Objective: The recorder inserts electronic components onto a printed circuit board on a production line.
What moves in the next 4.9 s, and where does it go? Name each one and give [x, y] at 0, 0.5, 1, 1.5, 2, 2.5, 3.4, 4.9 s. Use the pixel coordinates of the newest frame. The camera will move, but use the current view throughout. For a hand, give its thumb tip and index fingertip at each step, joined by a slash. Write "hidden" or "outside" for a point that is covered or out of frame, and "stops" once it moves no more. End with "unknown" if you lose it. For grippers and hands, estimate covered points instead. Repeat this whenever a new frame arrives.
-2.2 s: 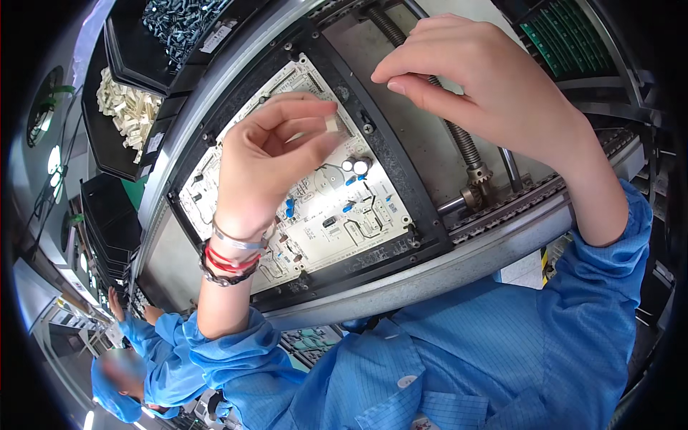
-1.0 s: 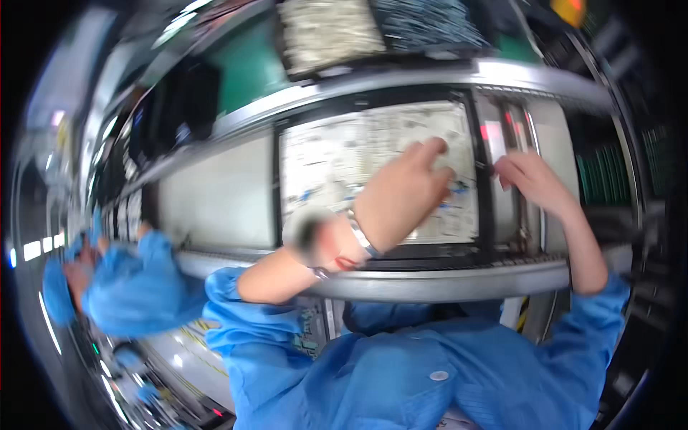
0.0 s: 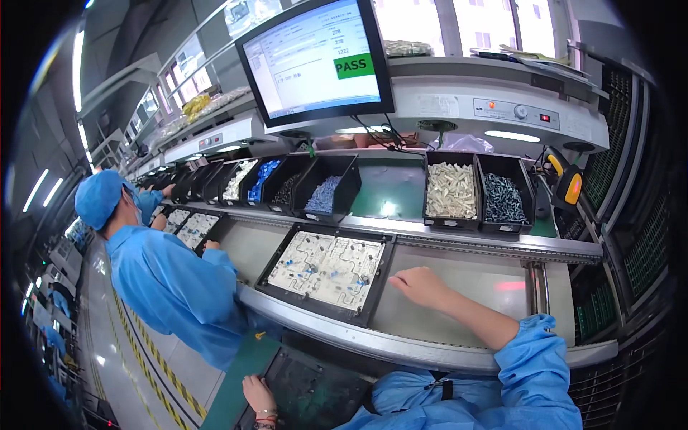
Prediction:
black board carrier tray: [314, 391] [322, 370] [492, 320] [498, 308] [530, 310] [526, 312] [524, 321] [524, 321]
white printed circuit board: hidden hidden hidden hidden hidden hidden [611, 374] [532, 343]
left hand: [264, 381]/[256, 376] [301, 370]/[288, 353] [418, 288]/[436, 300] [431, 275]/[446, 287] [453, 271]/[462, 288] [454, 272]/[463, 290] [441, 281]/[444, 271] [457, 301]/[463, 280]
right hand: [388, 283]/[400, 289] [391, 361]/[389, 352] [567, 281]/[557, 292] [554, 270]/[546, 282] unknown

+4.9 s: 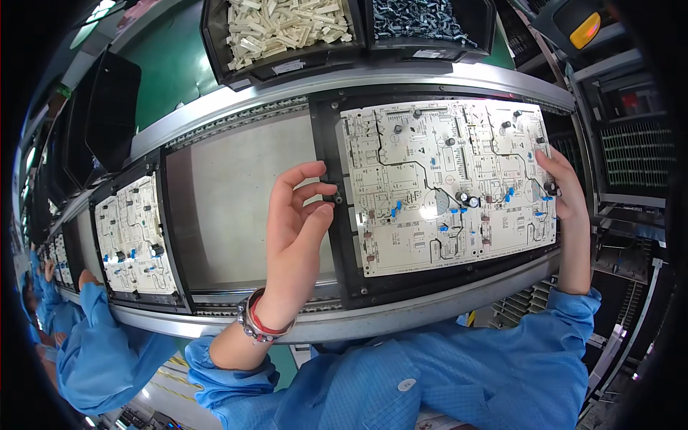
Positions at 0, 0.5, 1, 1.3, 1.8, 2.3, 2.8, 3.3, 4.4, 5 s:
white printed circuit board: [451, 185] [446, 184] [436, 182] [437, 180] [420, 180] stops
left hand: [324, 213]/[320, 166] [340, 212]/[346, 173] [381, 219]/[397, 187] [414, 196]/[439, 151] [407, 201]/[430, 159] [355, 277]/[373, 248] [337, 298]/[348, 261] [338, 274]/[344, 258] [325, 119]/[342, 106] [355, 23]/[351, 12]
right hand: [537, 151]/[523, 142] [529, 149]/[527, 129] [514, 141]/[519, 125] [512, 109]/[513, 106] [502, 112]/[506, 112] [472, 266]/[461, 245] [496, 228]/[488, 211] [518, 236]/[512, 225] [423, 100]/[427, 97] [461, 33]/[456, 30]

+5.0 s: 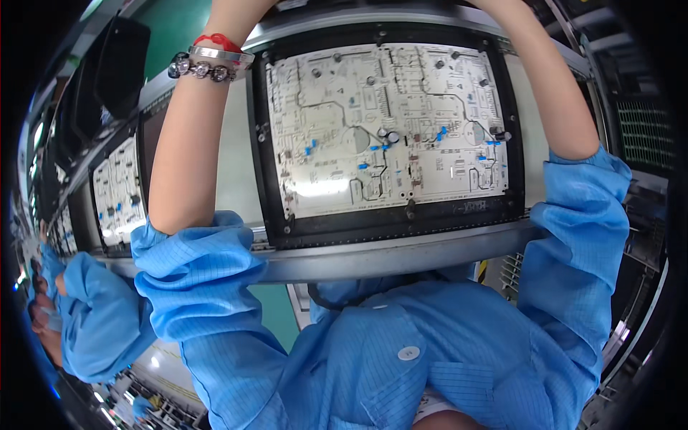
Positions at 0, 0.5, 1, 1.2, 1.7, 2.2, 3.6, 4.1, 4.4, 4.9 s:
white plastic connector: hidden hidden hidden [294, 86] [298, 91] [355, 108] [391, 103] [385, 124] stops
left hand: outside [272, 100]/[288, 79] [281, 95]/[290, 77] [283, 98]/[292, 79] [293, 99]/[302, 79] [349, 126]/[350, 96] [377, 115]/[399, 93] outside outside [456, 1]/outside
right hand: outside [393, 34]/[380, 42] [348, 174]/[343, 168] [348, 174]/[342, 167] [346, 174]/[338, 168] outside unknown

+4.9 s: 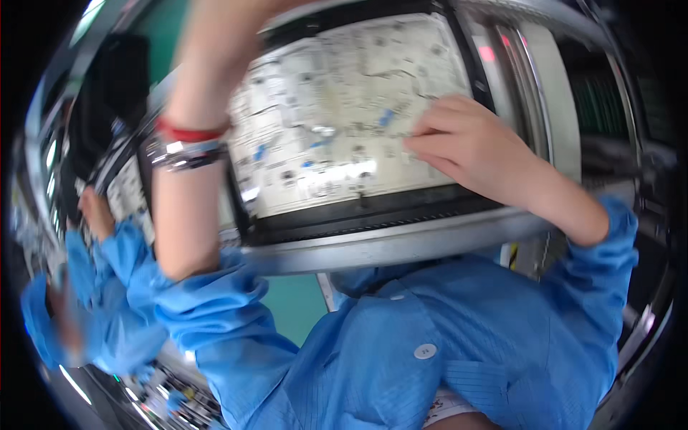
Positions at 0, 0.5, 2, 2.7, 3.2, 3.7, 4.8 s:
left hand: outside [471, 32]/[469, 23] [434, 90]/[443, 70] [460, 71]/[459, 64] [433, 87]/[443, 67] [432, 88]/[439, 63] [441, 90]/[462, 63]
right hand: [435, 148]/[422, 139] [508, 75]/[499, 64] [529, 80]/[524, 72] [535, 68]/[531, 65] [539, 76]/[534, 70] [548, 95]/[546, 86] [551, 87]/[549, 82]

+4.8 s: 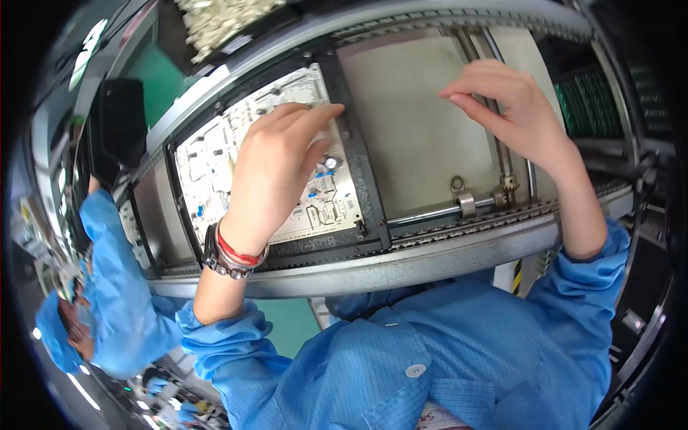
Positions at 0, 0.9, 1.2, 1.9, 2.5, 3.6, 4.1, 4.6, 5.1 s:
black board carrier tray: hidden [170, 428] [170, 428] [170, 428] [170, 428] outside outside outside outside
black board carrier tray: hidden hidden hidden hidden hidden [295, 420] outside [290, 423] [229, 400]
left hand: [322, 146]/[336, 113] [188, 322]/[176, 315] [215, 346]/[207, 341] [252, 360]/[246, 358] [257, 378]/[251, 382] [268, 397]/[271, 406] [297, 415]/[301, 420] outside [243, 400]/[241, 411]
right hand: [459, 105]/[455, 99] outside outside outside [225, 278]/[205, 298] [232, 275]/[220, 284] [221, 289]/[210, 297] [215, 299]/[210, 296] [216, 294]/[209, 287]

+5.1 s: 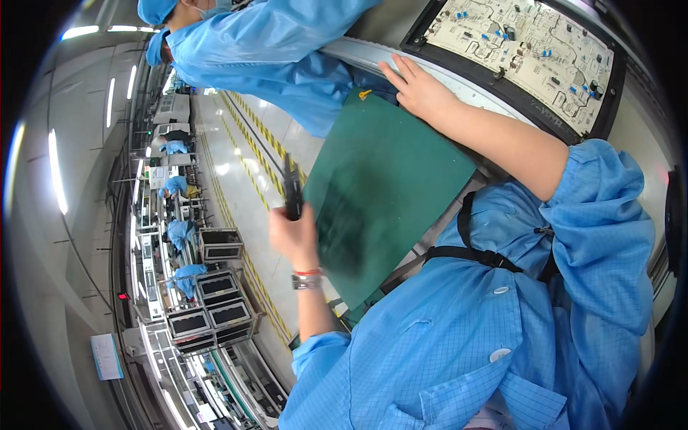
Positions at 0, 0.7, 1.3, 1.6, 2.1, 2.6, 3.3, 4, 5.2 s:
black board carrier tray: [291, 188] [367, 211] [570, 162] [641, 171] [667, 241] hidden [665, 230] [658, 199] hidden
black board carrier tray: [296, 190] [370, 219] [420, 225] [420, 225] hidden hidden hidden hidden hidden
left hand: [307, 204]/[289, 212] [333, 171]/[328, 170] [347, 195]/[321, 169] [391, 64]/[279, 1] [639, 130]/[646, 153] [635, 120]/[635, 136] [632, 113]/[631, 127] [635, 113]/[631, 121] unknown
right hand: [414, 101]/[413, 92] [418, 105]/[416, 97] [429, 217]/[427, 186] unknown

